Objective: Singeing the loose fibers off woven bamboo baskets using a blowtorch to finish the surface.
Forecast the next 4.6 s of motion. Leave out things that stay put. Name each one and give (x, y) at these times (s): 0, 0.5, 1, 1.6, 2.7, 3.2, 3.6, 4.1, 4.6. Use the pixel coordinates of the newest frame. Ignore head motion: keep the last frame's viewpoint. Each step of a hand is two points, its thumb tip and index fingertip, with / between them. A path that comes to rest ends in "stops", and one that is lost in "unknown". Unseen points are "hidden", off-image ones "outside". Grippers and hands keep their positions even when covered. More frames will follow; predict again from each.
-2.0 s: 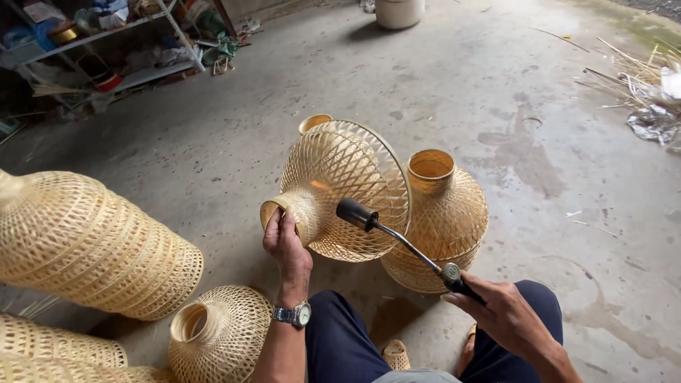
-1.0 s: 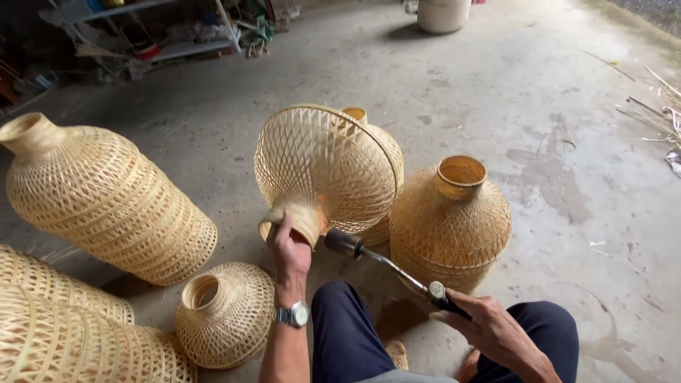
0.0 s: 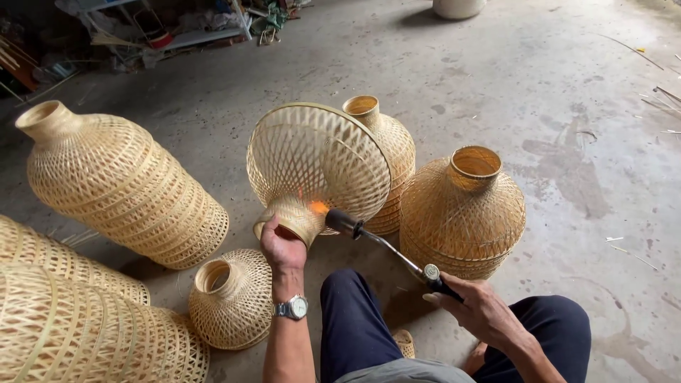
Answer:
funnel-shaped woven bamboo basket: (316, 172) (307, 186) (301, 180) (294, 187) (276, 199) (278, 196) (277, 197) (244, 235) (241, 219)
blowtorch with black nozzle and handle: (396, 253) (393, 255) (390, 256) (386, 262) (375, 275) (377, 271) (372, 266) (436, 196) (370, 240)
left hand: (272, 217)/(272, 203) (254, 221)/(267, 210) (272, 227)/(262, 211) (244, 237)/(251, 223) (229, 256)/(237, 235) (258, 254)/(258, 236) (263, 261)/(258, 247) (186, 261)/(190, 253) (179, 254)/(194, 264)
right hand: (432, 299)/(427, 273) (429, 301)/(432, 286) (427, 301)/(429, 279) (422, 303)/(425, 292) (416, 315)/(416, 301) (419, 311)/(418, 298) (416, 306)/(417, 293) (472, 251)/(472, 252) (416, 278)/(413, 259)

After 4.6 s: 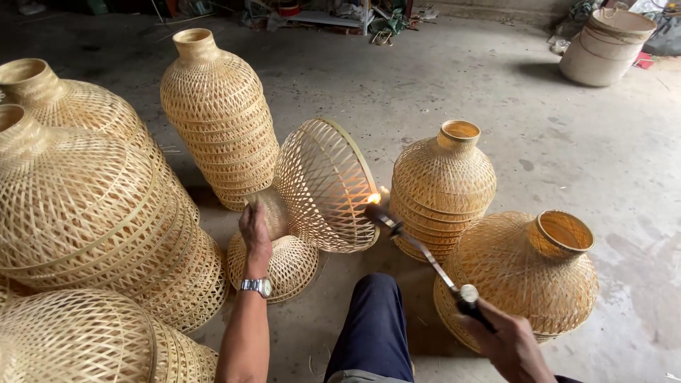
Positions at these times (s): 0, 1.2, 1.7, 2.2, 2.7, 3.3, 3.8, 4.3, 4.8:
funnel-shaped woven bamboo basket: (317, 191) (301, 202) (332, 182) (333, 193) (341, 176) (333, 151) (321, 150) (322, 164) (341, 175)
blowtorch with black nozzle and handle: (431, 261) (450, 245) (396, 255) (450, 253) (472, 234) (476, 231) (518, 221) (571, 237) (444, 268)
left hand: (258, 199)/(264, 212) (277, 202)/(278, 208) (304, 217)/(303, 220) (296, 215)/(300, 214) (305, 222)/(307, 220) (297, 230)/(306, 216) (291, 228)/(289, 229) (277, 215)/(278, 199) (290, 207)/(294, 204)
right hand: (464, 316)/(468, 297) (473, 305)/(477, 300) (425, 305)/(431, 288) (483, 304)/(488, 295) (498, 288)/(502, 284) (507, 289)/(510, 274) (530, 297)/(529, 283) (581, 312)/(574, 326) (473, 327)/(475, 307)

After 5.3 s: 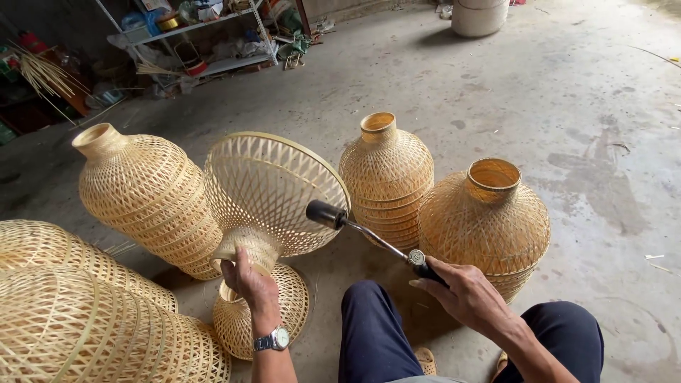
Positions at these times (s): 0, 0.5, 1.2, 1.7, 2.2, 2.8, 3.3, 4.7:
funnel-shaped woven bamboo basket: (273, 200) (262, 193) (284, 199) (279, 202) (279, 200) (260, 189) (269, 190) (301, 183)
blowtorch with black nozzle and handle: (380, 242) (394, 241) (379, 254) (406, 232) (374, 243) (372, 244) (386, 240) (411, 191)
left hand: (236, 244)/(234, 243) (216, 251)/(219, 247) (255, 244)/(247, 237) (246, 246)/(244, 237) (257, 250)/(262, 248) (273, 255)/(273, 253) (283, 256)/(279, 257) (298, 264)/(300, 251)
right hand: (419, 282)/(422, 259) (429, 285)/(430, 270) (418, 293)/(419, 275) (434, 279)/(436, 263) (407, 291)/(411, 266) (406, 291)/(407, 270) (427, 282)/(425, 268) (454, 228)/(454, 214)

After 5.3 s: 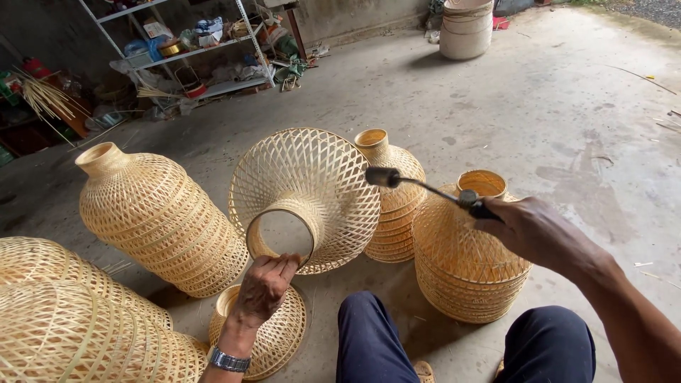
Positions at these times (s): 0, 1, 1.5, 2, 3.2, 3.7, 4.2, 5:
funnel-shaped woven bamboo basket: (302, 201) (274, 194) (262, 188) (262, 183) (297, 188) (302, 195) (298, 195) (298, 213)
blowtorch with black nozzle and handle: (434, 190) (406, 238) (388, 236) (401, 227) (374, 183) (430, 167) (442, 192) (450, 242)
left hand: (288, 271)/(294, 254) (273, 249)/(275, 241) (291, 253)/(290, 261) (291, 258)/(290, 271) (300, 263)/(303, 248) (301, 282)/(294, 260) (271, 259)/(274, 265) (258, 253)/(257, 242)
right hand: (470, 229)/(474, 220) (450, 277)/(446, 256) (428, 279)/(426, 260) (432, 273)/(434, 254) (418, 217)/(421, 204) (466, 204)/(473, 191) (486, 229)/(486, 220) (498, 283)/(505, 288)

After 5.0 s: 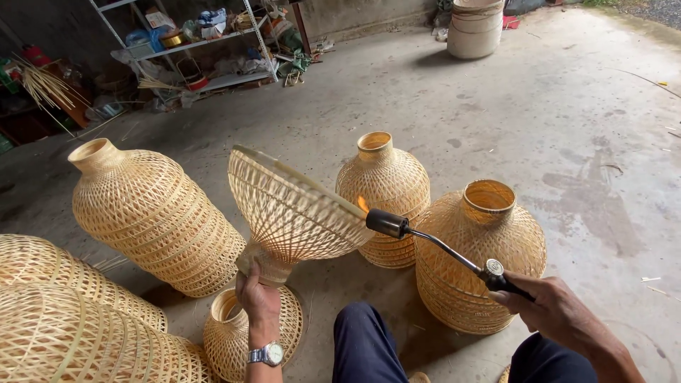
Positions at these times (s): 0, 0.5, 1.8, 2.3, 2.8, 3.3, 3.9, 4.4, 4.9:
funnel-shaped woven bamboo basket: (293, 218) (296, 224) hidden (365, 285) (382, 297) (375, 289) (358, 267) (325, 242) (309, 191)
blowtorch with black nozzle and handle: (447, 250) (477, 257) (415, 200) (455, 196) (452, 204) (436, 234) (446, 244) (458, 267) (449, 287)
left hand: (250, 260)/(250, 247) (261, 272)/(267, 262) unknown
right hand: (496, 294)/(503, 299) (522, 298)/(534, 315) (449, 242)/(449, 239) (468, 251)/(479, 256) (465, 257)/(476, 258) (465, 277)/(472, 275) (476, 296)/(484, 289) (493, 316)/(501, 302) (490, 333)/(499, 318)

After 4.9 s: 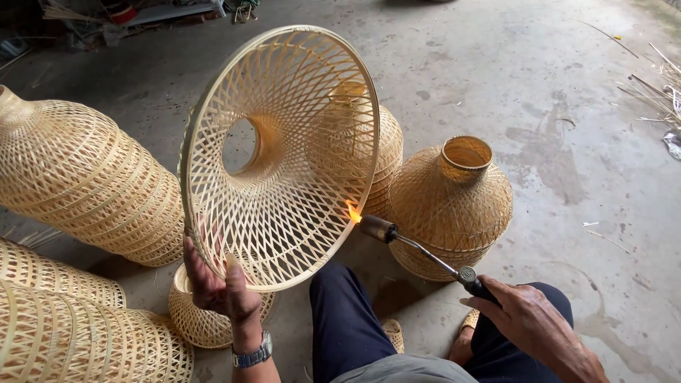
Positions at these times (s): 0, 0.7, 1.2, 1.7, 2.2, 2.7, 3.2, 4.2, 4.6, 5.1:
funnel-shaped woven bamboo basket: (277, 157) (315, 158) (327, 170) (343, 179) (354, 187) (354, 189) (322, 180) (261, 138) (265, 140) (294, 141)
blowtorch with black nozzle and handle: (429, 255) (414, 235) (428, 204) (421, 175) (400, 171) (394, 166) (444, 190) (398, 231) (386, 249) (373, 255)
left hand: (226, 258)/(189, 240) (242, 238)/(219, 210) (248, 233)/(229, 210) (260, 236)/(243, 215) (263, 240)/(250, 220) (261, 243)/(247, 223) (246, 245)/(230, 229) (205, 243)/(171, 231) (204, 240)/(174, 227) (194, 244)/(166, 221)
right hand: (469, 300)/(476, 283) (448, 279)/(459, 271) (451, 256)/(463, 251) (439, 236)/(450, 226) (422, 236)/(430, 219) (419, 230)/(423, 218) (460, 250)/(474, 233) (436, 271)/(448, 260) (428, 291)/(432, 273) (420, 293)/(416, 276)

